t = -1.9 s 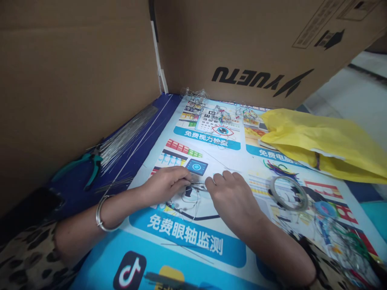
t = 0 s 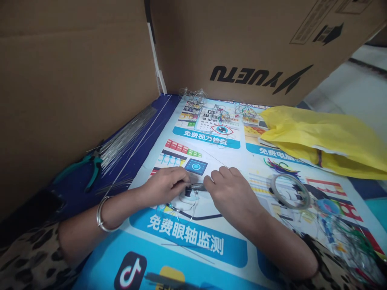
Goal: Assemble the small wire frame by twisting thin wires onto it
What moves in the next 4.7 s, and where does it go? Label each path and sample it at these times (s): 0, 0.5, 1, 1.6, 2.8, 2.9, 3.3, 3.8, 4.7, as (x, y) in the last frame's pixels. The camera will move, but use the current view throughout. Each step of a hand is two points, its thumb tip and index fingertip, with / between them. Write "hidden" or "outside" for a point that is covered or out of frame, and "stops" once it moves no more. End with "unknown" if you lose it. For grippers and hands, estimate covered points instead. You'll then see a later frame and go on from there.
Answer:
right hand: (213, 184)/(211, 187) (213, 185)/(210, 188) (213, 185)/(211, 187) (213, 188)/(208, 188) (214, 187)/(210, 189) (214, 188)/(210, 189) (214, 188)/(209, 188) (214, 188)/(209, 188) (222, 186)/(217, 188)

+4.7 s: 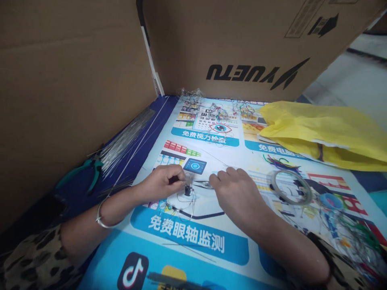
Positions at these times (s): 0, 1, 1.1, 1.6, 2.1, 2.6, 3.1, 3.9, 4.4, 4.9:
dark needle-nose pliers: (206, 185) (195, 205) (199, 195) (201, 190) (201, 184) (197, 187) stops
right hand: (221, 185)/(217, 186) (205, 199)/(201, 197) (210, 192)/(207, 191) (214, 187)/(213, 192) (213, 181)/(212, 185) (211, 186)/(209, 189) stops

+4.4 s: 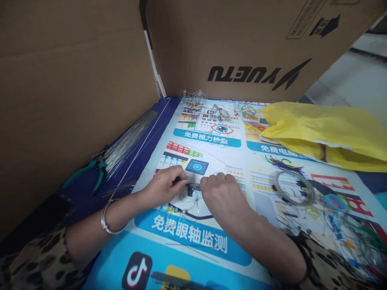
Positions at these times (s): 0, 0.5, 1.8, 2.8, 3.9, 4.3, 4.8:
dark needle-nose pliers: (197, 187) (198, 187) (197, 201) (212, 201) (217, 189) (220, 186) (214, 185)
small silver wire frame: (190, 197) (190, 197) (189, 194) (191, 192) (200, 194) (199, 194) (194, 191)
left hand: (187, 179)/(184, 184) (186, 181)/(186, 186) (186, 180)/(184, 184) (183, 178)/(182, 181) (198, 179)/(200, 181) (196, 180)/(196, 183) (194, 179)/(188, 183)
right hand: (214, 186)/(209, 189) (215, 186)/(210, 190) (214, 202)/(212, 204) (230, 206)/(223, 206) (234, 193)/(228, 195) (237, 191)/(232, 192) (227, 187)/(223, 189)

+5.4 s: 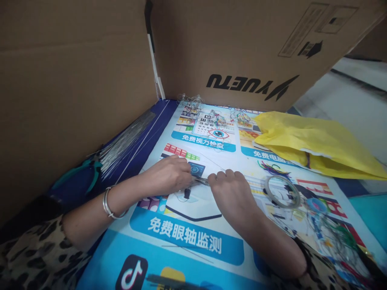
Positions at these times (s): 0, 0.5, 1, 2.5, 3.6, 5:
dark needle-nose pliers: (204, 181) (207, 178) (206, 163) (199, 170) (198, 170) (200, 181)
left hand: (192, 182)/(183, 185) (188, 185)/(190, 186) (185, 184)/(183, 190) (188, 182)/(180, 186) (188, 176)/(184, 182) (184, 178)/(181, 183)
right hand: (219, 184)/(215, 182) (217, 174)/(215, 176) (215, 163)/(214, 162) (201, 179)/(206, 175) (201, 174)/(205, 172) (201, 180)/(210, 185)

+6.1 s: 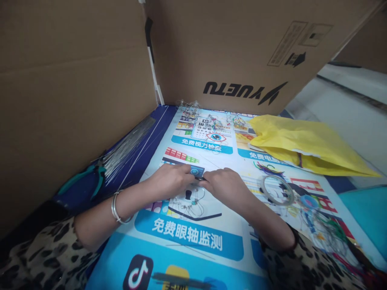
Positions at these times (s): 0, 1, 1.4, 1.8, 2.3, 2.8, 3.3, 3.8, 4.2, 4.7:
dark needle-nose pliers: (201, 179) (202, 178) (201, 183) (198, 181) (197, 181) (197, 182) (198, 182) (200, 183) (199, 183) (201, 191)
left hand: (187, 181)/(184, 184) (188, 178)/(187, 182) (188, 177)/(187, 182) (187, 178)/(187, 182) (187, 179)/(187, 183) (187, 180)/(186, 186) (188, 181)/(188, 184) (188, 180)/(189, 183) (188, 181)/(188, 185) (185, 179)/(188, 177)
right hand: (201, 182)/(208, 183) (205, 184)/(211, 182) (202, 187)/(208, 183) (199, 186)/(205, 182) (199, 186)/(205, 184) (198, 187)/(204, 185) (199, 187)/(205, 184) (202, 189)/(207, 184) (200, 189)/(207, 187) (203, 196)/(208, 193)

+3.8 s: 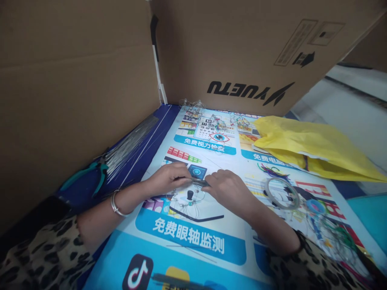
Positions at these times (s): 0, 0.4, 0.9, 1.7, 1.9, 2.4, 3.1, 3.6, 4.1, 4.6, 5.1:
dark needle-nose pliers: (203, 184) (201, 183) (203, 192) (215, 188) (205, 203) (169, 286) (174, 279) (184, 268) (204, 226) (214, 222) (218, 218)
small silver wire frame: (193, 192) (193, 192) (191, 190) (189, 189) (189, 190) (189, 189) (189, 184) (190, 185) (191, 192) (195, 203) (199, 202)
short thin wire: hidden hidden hidden hidden hidden hidden hidden hidden (180, 216) (200, 214) (201, 210)
left hand: (190, 180)/(191, 183) (190, 181)/(190, 185) (187, 179)/(190, 177) (183, 175)/(189, 171) (183, 175)/(189, 173) (183, 175)/(188, 175) (185, 171)/(183, 173) (185, 178)/(187, 171) (184, 183)/(190, 181) (189, 220)/(197, 223) (190, 214)/(198, 210)
right hand: (204, 189)/(210, 185) (202, 189)/(209, 187) (205, 197)/(211, 194) (214, 190)/(219, 188) (209, 206)/(212, 206) outside/(175, 279) (184, 273)/(185, 268) (196, 270)/(183, 259) (201, 233)/(203, 239) (205, 232)/(212, 236) (213, 225)/(220, 230)

